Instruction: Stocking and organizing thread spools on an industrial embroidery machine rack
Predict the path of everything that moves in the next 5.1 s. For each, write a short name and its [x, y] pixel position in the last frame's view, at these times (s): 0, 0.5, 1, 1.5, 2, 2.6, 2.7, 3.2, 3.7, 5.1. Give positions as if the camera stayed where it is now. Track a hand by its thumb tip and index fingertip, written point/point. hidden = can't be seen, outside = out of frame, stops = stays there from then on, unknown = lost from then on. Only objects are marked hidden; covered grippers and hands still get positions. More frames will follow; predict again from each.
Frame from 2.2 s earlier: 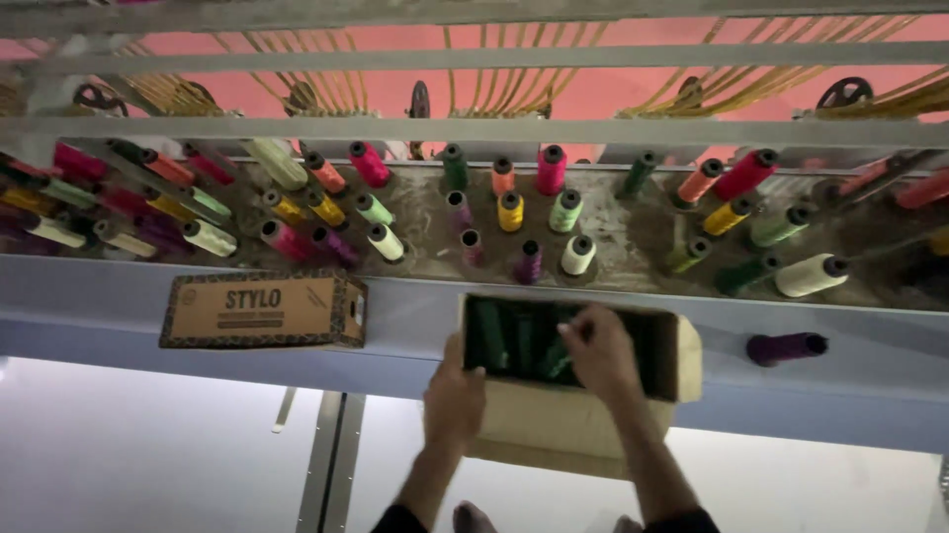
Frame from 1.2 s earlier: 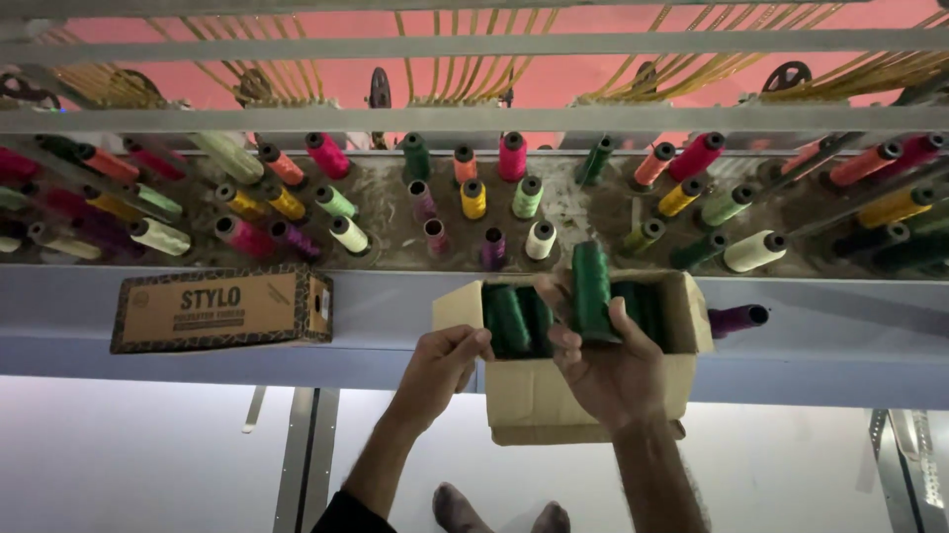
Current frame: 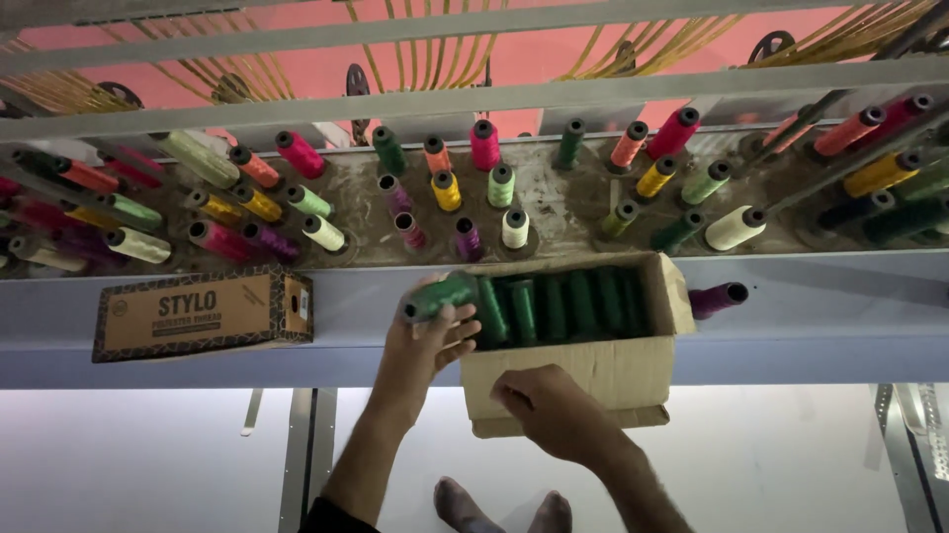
green thread spool: [442, 299] [449, 314] [502, 335] [541, 322] [443, 331] [365, 297] [348, 305] [349, 315] [425, 250] [461, 238]
purple thread spool: [467, 238] [467, 238] [467, 238] [467, 238] [467, 238] [467, 238] [467, 238] [475, 234] [514, 250] [337, 360]
left hand: [450, 309]/[442, 278] [435, 313]/[457, 309] [485, 333]/[482, 309] [430, 310]/[414, 345] [474, 329]/[470, 361] [351, 292]/[364, 323] [339, 300]/[332, 340] [361, 321]/[351, 312] [439, 262]/[429, 235] [350, 256]/[374, 277]
right hand: [504, 390]/[503, 410] [499, 367]/[500, 324] [500, 350]/[485, 329] [567, 311]/[520, 345] [469, 363]/[485, 357] [484, 377]/[489, 387] [489, 368]/[493, 378] [455, 266]/[457, 246] [531, 269]/[540, 246] [349, 353]/[366, 346]

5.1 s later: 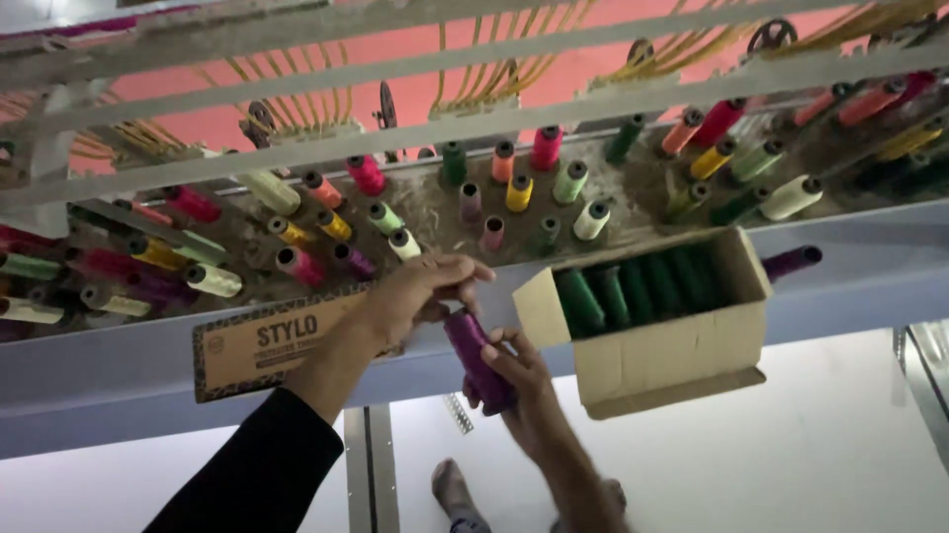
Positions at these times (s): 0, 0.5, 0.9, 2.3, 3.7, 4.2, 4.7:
purple thread spool: [480, 360] [609, 349] [532, 192] [626, 313] [675, 419] [748, 378] [776, 401]
left hand: [471, 259]/[491, 278] [418, 231]/[432, 241] [447, 210]/[454, 231] [448, 202]/[465, 211] [301, 176]/[318, 185] [247, 234]/[263, 247] [269, 293]/[289, 310]
right hand: [486, 352]/[493, 344] [640, 331]/[643, 338] [521, 222]/[581, 169] [678, 288]/[638, 287] [622, 368]/[613, 365] [680, 334]/[681, 340] [710, 352]/[702, 359]

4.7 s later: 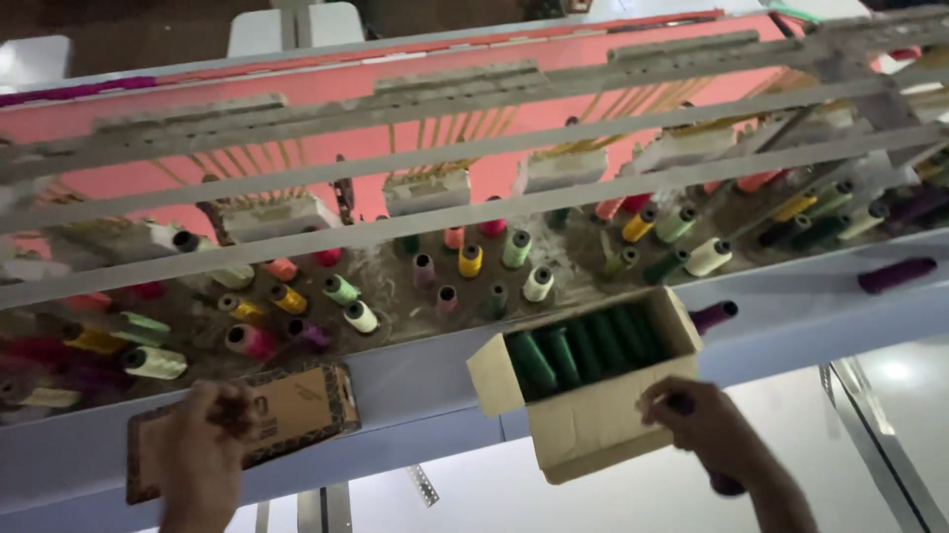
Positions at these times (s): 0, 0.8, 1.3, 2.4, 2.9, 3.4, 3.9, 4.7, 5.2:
purple thread spool: [709, 452] [588, 478] [544, 462] [556, 400] [516, 415] [469, 433] [425, 419] [430, 372] [430, 372]
green thread spool: [532, 363] [532, 363] [532, 363] [532, 363] [532, 363] [532, 363] [532, 363] [551, 349] [549, 354]
brown STYLO box: [245, 428] [245, 428] [245, 428] [245, 428] [245, 428] [245, 428] [245, 428] [243, 427] [131, 451]
left hand: [210, 380]/[232, 396] [471, 395]/[437, 340] [485, 281]/[495, 285] [448, 298]/[446, 248] [470, 362]/[458, 398] [432, 411]/[420, 412] [429, 424]/[439, 403] [374, 418]/[377, 387] [260, 439]/[257, 408]
right hand: [649, 406]/[643, 414] [563, 480]/[559, 488] [513, 464]/[541, 473] [520, 398]/[544, 403] [485, 360]/[491, 397] [438, 411]/[463, 437] [403, 422]/[414, 413] [538, 364]/[570, 331] [548, 346]/[575, 336]

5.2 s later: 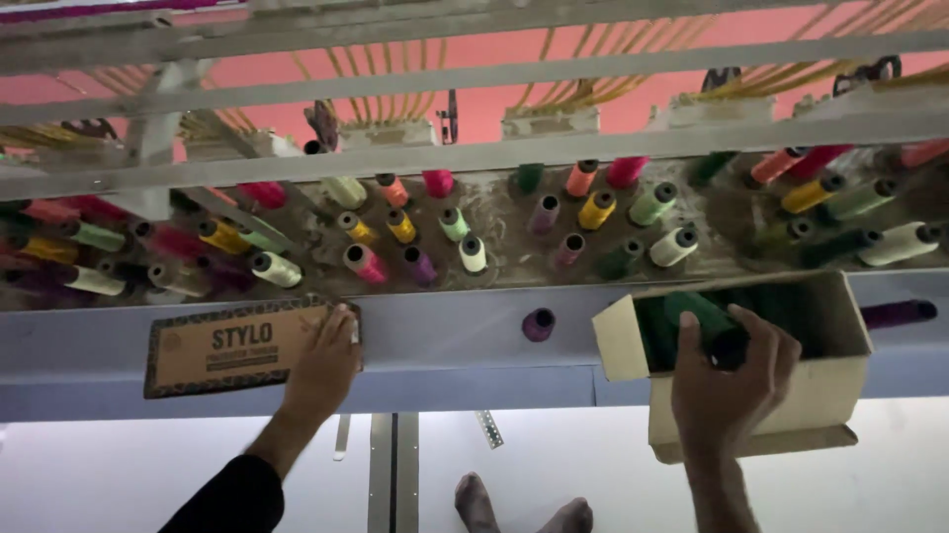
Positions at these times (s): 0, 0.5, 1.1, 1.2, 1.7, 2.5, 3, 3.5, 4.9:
green thread spool: [706, 327] [476, 378] [440, 407] [444, 406] [457, 409] [437, 338] [431, 340] [364, 368] outside
brown STYLO box: [252, 348] [209, 345] [139, 343] [134, 343] [120, 345] stops
left hand: [358, 358]/[357, 328] [317, 357]/[318, 339] [244, 355]/[251, 347] [241, 360]/[245, 352] [247, 375]/[239, 346] [384, 400]/[406, 418] [368, 397]/[392, 401] [370, 349]/[392, 358] outside
right hand: [693, 318]/[735, 312] [466, 390]/[489, 366] [431, 422]/[450, 393] [434, 422]/[453, 393] [446, 425]/[463, 392] [468, 329]/[421, 311] [452, 321]/[414, 342] [382, 402]/[378, 333] [236, 473]/[235, 462]

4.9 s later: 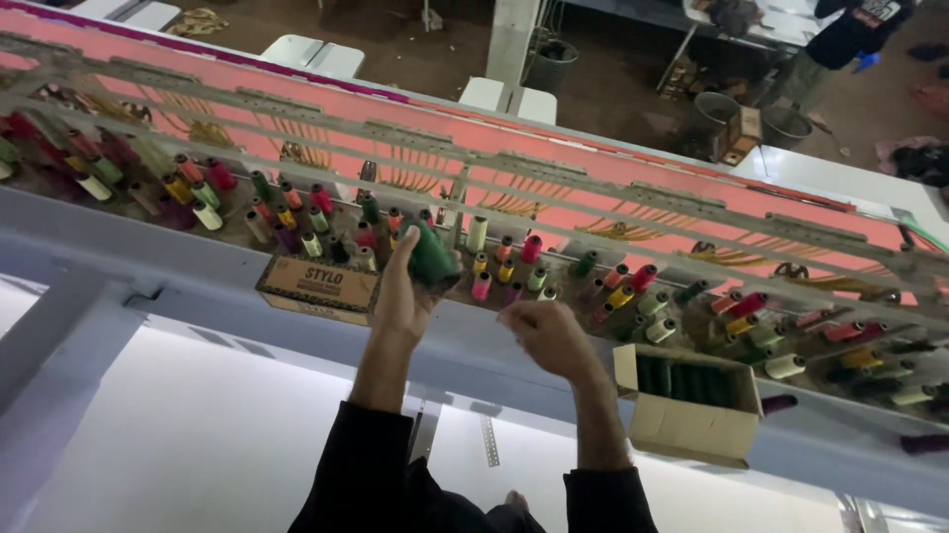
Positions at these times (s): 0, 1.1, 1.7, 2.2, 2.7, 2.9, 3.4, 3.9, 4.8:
green thread spool: [429, 258] [393, 284] [421, 286] [415, 279] [448, 319] [466, 318] [508, 284] [509, 300] [509, 300]
purple thread spool: [512, 295] [512, 295] [509, 300] [508, 296] [519, 301] [529, 313] [576, 342] [554, 358] [504, 365]
left hand: [413, 227]/[434, 240] [357, 272]/[394, 295] [426, 306]/[417, 307] [420, 298]/[412, 284] [455, 330]/[448, 318] [480, 330]/[469, 316] [514, 296]/[504, 285] [485, 318]/[477, 313] [486, 359]/[492, 353]
right hand: [506, 322]/[499, 321] [525, 374]/[523, 376] [507, 318]/[500, 308] [504, 316]/[496, 301] [524, 305]/[527, 294] [548, 307]/[556, 304] [589, 326]/[568, 328] [558, 344]/[546, 351] [505, 352]/[487, 354]

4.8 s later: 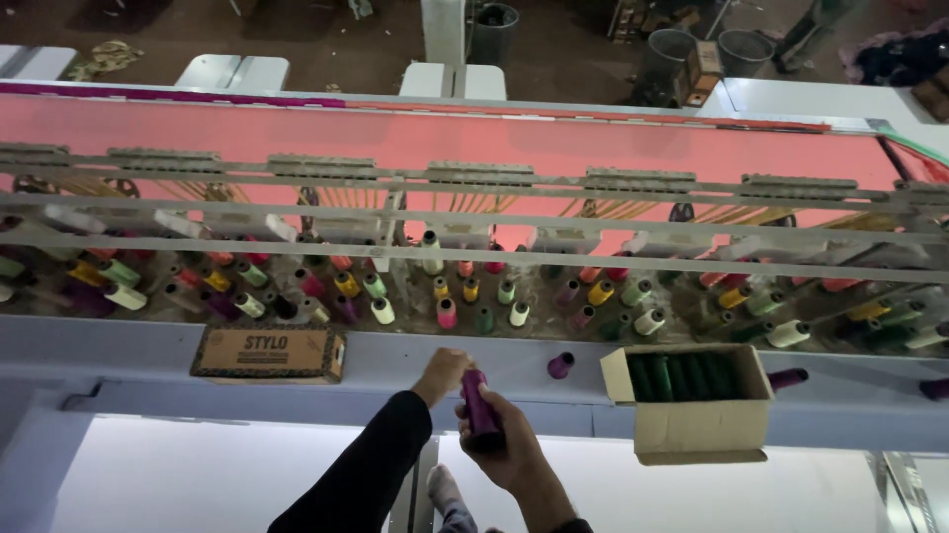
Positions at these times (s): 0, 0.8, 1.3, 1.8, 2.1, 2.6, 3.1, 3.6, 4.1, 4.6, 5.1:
purple thread spool: [480, 410] [577, 334] [535, 262] [466, 239] [456, 266] [522, 297] [539, 388] [580, 414] [591, 426] [557, 450] [543, 480]
left hand: [472, 379]/[477, 371] [430, 289]/[437, 297] [429, 270]/[436, 279] [459, 276]/[465, 274] [463, 276]/[471, 269] [436, 258]/[442, 261] [409, 260]/[420, 264] [332, 246]/[345, 251] [294, 254]/[311, 254] [396, 325]/[382, 334] [498, 294]/[501, 294]
right hand: [480, 392]/[462, 396] [580, 337]/[593, 320] [537, 247]/[568, 229] [465, 229]/[476, 241] [481, 252]/[489, 224] [550, 286]/[528, 306] [520, 347]/[510, 346] [541, 363]/[538, 358] [551, 378]/[541, 371] [512, 404]/[510, 409] [495, 431]/[498, 443]

